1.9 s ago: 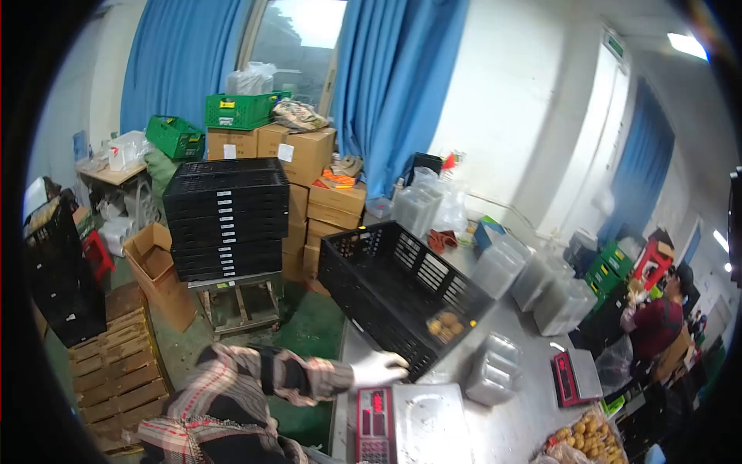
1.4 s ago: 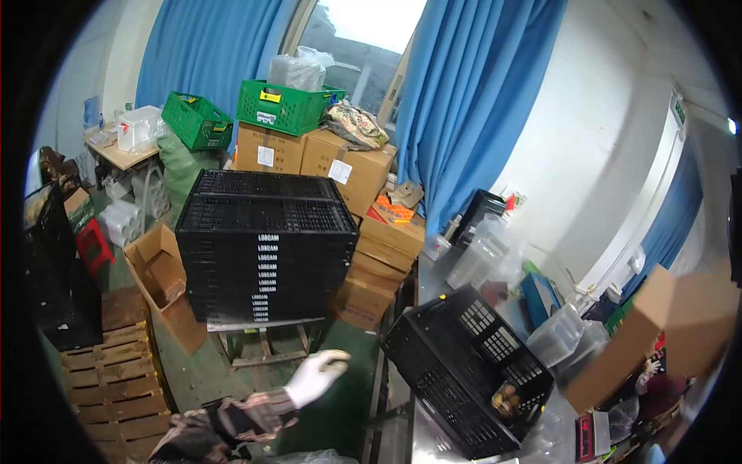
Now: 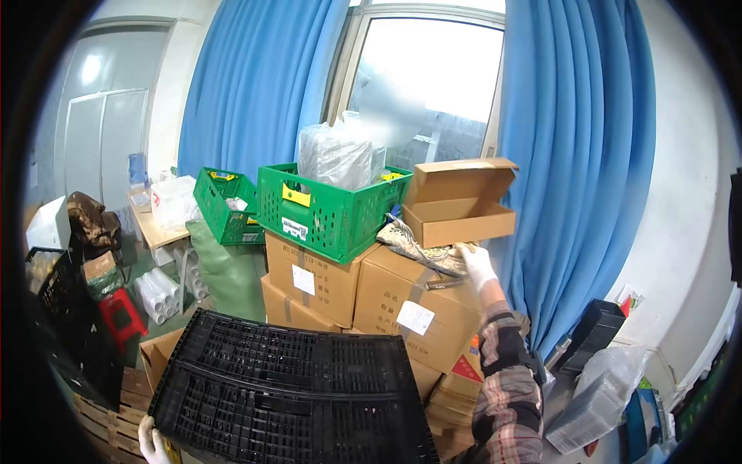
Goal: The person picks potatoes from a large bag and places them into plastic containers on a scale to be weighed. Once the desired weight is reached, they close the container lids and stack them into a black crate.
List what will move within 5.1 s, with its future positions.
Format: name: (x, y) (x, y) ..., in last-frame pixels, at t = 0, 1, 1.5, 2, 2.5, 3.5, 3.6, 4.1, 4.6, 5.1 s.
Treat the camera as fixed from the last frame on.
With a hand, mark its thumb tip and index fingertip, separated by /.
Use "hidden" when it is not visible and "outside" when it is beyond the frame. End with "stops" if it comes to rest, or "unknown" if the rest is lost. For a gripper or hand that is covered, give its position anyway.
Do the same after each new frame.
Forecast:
open brown cardboard box: (459, 206) (539, 358) hidden hidden hidden hidden hidden hidden hidden hidden
left hand: (154, 430)/(152, 420) outside unknown

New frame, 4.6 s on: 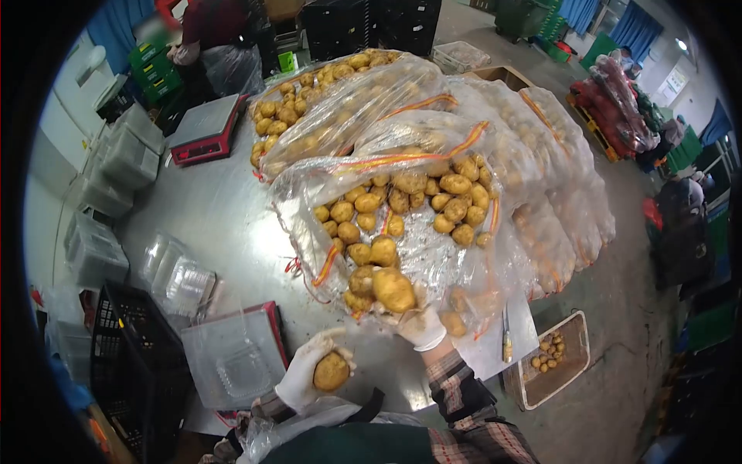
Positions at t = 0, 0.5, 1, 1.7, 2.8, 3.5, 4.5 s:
clear plastic clamshell container: (233, 362) (233, 362) (233, 362) (233, 362) (233, 362) (233, 362) (228, 379)
round yellow potato: (332, 371) (289, 422) (225, 402) hidden (228, 388) stops
oval yellow potato: (394, 290) (302, 389) (215, 368) (223, 365) stops
yellow potato: hidden hidden hidden (479, 214) (258, 329) (230, 378) (236, 369)
small yellow potato: hidden hidden hidden hidden (288, 362) (233, 396) (238, 390)
left hand: (329, 345)/(339, 331) (295, 402)/(296, 373) (214, 379)/(199, 350) (225, 373)/(209, 357) (187, 396)/(175, 384) (181, 438)/(175, 430) (210, 408)/(214, 406)
right hand: (419, 280)/(382, 276) (318, 416)/(316, 377) (383, 344)/(378, 334) (491, 210)/(482, 206) (259, 345)/(248, 317) (235, 376)/(230, 373) (272, 391)/(276, 376)

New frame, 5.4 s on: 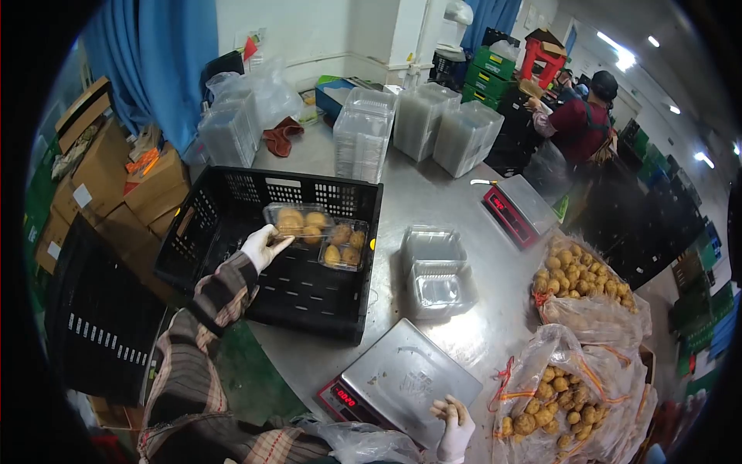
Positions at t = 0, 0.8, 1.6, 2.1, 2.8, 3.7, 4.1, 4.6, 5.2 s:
clear plastic clamshell container: (298, 223) (302, 248) stops
clear plastic clamshell container: (437, 270) (440, 278) (436, 360) (432, 391) stops
oval yellow potato: hidden (567, 441) (567, 441) (564, 438) (560, 435) (547, 443) (539, 457) outside (562, 449)
pointed yellow potato: hidden (566, 420) (552, 414) (556, 429) (561, 450) (558, 459) outside outside outside
left hand: (275, 231)/(276, 229) (440, 308)/(438, 306) (430, 375)/(434, 373) (533, 412)/(542, 406) (552, 416)/(560, 411) (541, 396)/(543, 391) (548, 400)/(546, 397) (549, 393)/(547, 380) (586, 405)/(581, 406)
right hand: (451, 407)/(446, 398) (485, 434)/(482, 427) (543, 408)/(554, 413) (554, 429)/(562, 422) (569, 440)/(557, 431) (557, 450)/(543, 435) (546, 463)/(535, 450) outside/(548, 458) (559, 453)/(564, 440)

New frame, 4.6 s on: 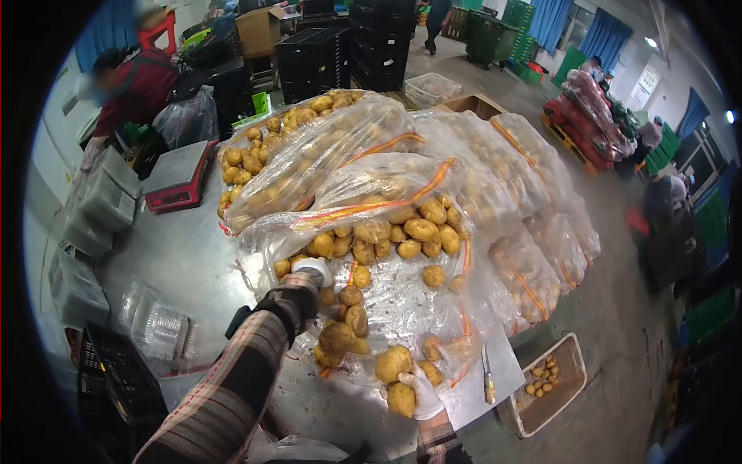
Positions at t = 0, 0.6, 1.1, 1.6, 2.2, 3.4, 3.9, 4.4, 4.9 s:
oval yellow potato: (394, 364) (360, 351) (309, 399) (250, 422) (199, 410) (189, 402) (189, 402) (209, 423) (211, 417)
pointed yellow potato: (401, 399) (366, 390) (323, 440) (272, 457) (217, 442) (221, 436) stops
large brownish potato: hidden (273, 348) hidden (104, 429) outside hidden hidden hidden hidden
small oval yellow potato: hidden (291, 319) hidden (91, 398) outside hidden hidden hidden hidden
left hand: (331, 275)/(321, 265) (303, 287)/(316, 284) (163, 402)/(187, 394) (143, 339)/(134, 320) (193, 421)/(193, 413) (145, 420)/(143, 411) (195, 427)/(188, 416) (210, 446)/(189, 423) (212, 436)/(192, 417)
right hand: (408, 371)/(390, 352) (361, 361)/(359, 333) (336, 378)/(290, 386) (271, 402)/(242, 413) (194, 403)/(203, 391) (249, 367)/(249, 357) (200, 384)/(195, 367) (210, 427)/(202, 415) (355, 273)/(369, 266)

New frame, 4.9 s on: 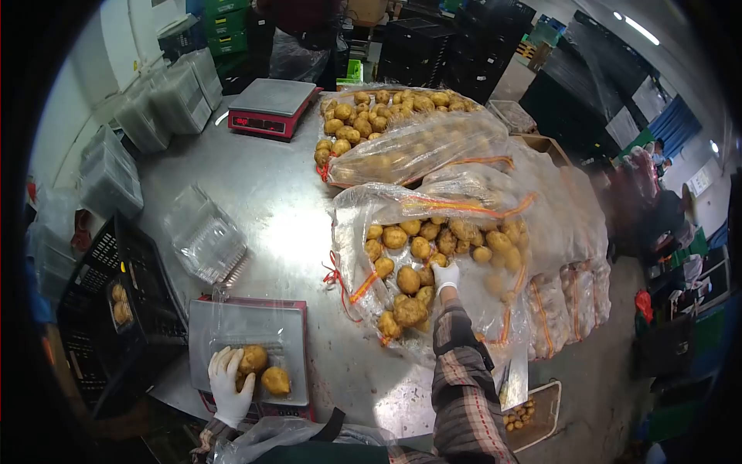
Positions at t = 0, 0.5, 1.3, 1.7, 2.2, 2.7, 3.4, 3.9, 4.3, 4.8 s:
large brownish potato: (154, 425) (154, 425) (154, 425) (154, 425) (154, 425) (154, 425) (189, 414) hidden hidden hidden
small oval yellow potato: (145, 407) (145, 407) (145, 407) (145, 407) (145, 407) (145, 407) (179, 392) hidden hidden hidden
small round yellow potato: hidden (384, 303) (274, 357) (274, 357) (274, 357) (274, 357) (269, 358) (263, 359) (263, 353) (260, 351)
left hand: (251, 379)/(239, 354) (251, 377)/(238, 353) (193, 383)/(182, 366) (247, 356)/(241, 352) (175, 463)/(161, 457) (179, 415)/(180, 412) (220, 394)/(222, 388) (241, 374)/(225, 351) (249, 372)/(236, 345) (249, 371)/(236, 343)
right hand: (433, 259)/(444, 257) (406, 299)/(373, 293) (420, 417)/(410, 400) (328, 359)/(317, 346) (275, 352)/(275, 343) (283, 339)/(289, 337) (292, 389)/(298, 372) (269, 381)/(264, 367) (253, 367)/(247, 356) (262, 360)/(262, 356)

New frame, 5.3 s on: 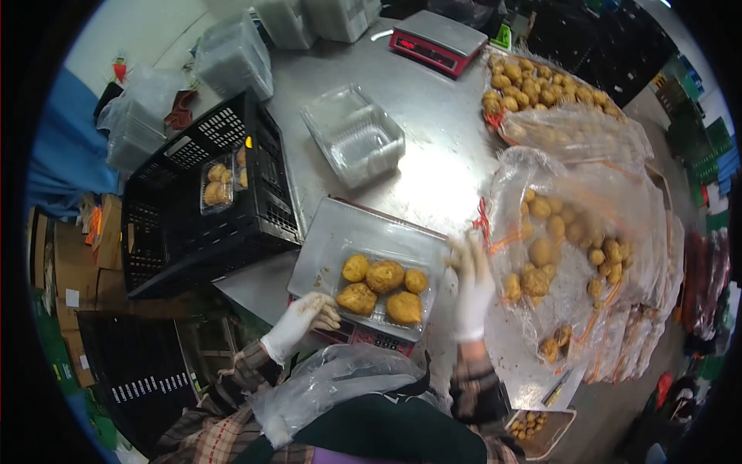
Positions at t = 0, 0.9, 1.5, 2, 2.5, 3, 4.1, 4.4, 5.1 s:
clear plastic clamshell container: (381, 284) (226, 211) (186, 204) (191, 210) (191, 210) (191, 210) (191, 210) (191, 210) hidden
large clear bag of potatoes: (562, 249) (562, 249) (562, 249) (562, 249) (575, 248) (574, 252) (553, 315) (573, 316) (537, 276)
oval yellow potato: (385, 276) (243, 187) hidden hidden hidden hidden hidden hidden hidden
pointed yellow potato: (403, 307) (247, 235) hidden hidden hidden hidden hidden hidden hidden
large brownish potato: (357, 298) (213, 229) hidden hidden hidden hidden hidden hidden hidden
small oval yellow potato: (356, 268) (217, 192) hidden hidden hidden hidden hidden hidden hidden
small round yellow potato: (415, 281) (240, 195) hidden hidden hidden hidden hidden hidden hidden
left hand: (321, 301)/(332, 305) (186, 239)/(194, 234) (202, 224)/(205, 218) (313, 162)/(309, 116) (481, 206)/(473, 210) (461, 233)/(464, 229) (471, 389)/(480, 367) (558, 327)/(567, 298) (489, 204)/(492, 197)
right hand: (465, 257)/(468, 237) (312, 331)/(306, 309) (411, 317)/(416, 306) (529, 343)/(533, 340) (562, 380)/(572, 391) (559, 367)/(567, 368) (462, 442)/(457, 439) (543, 428)/(556, 427) (556, 283)/(575, 260)

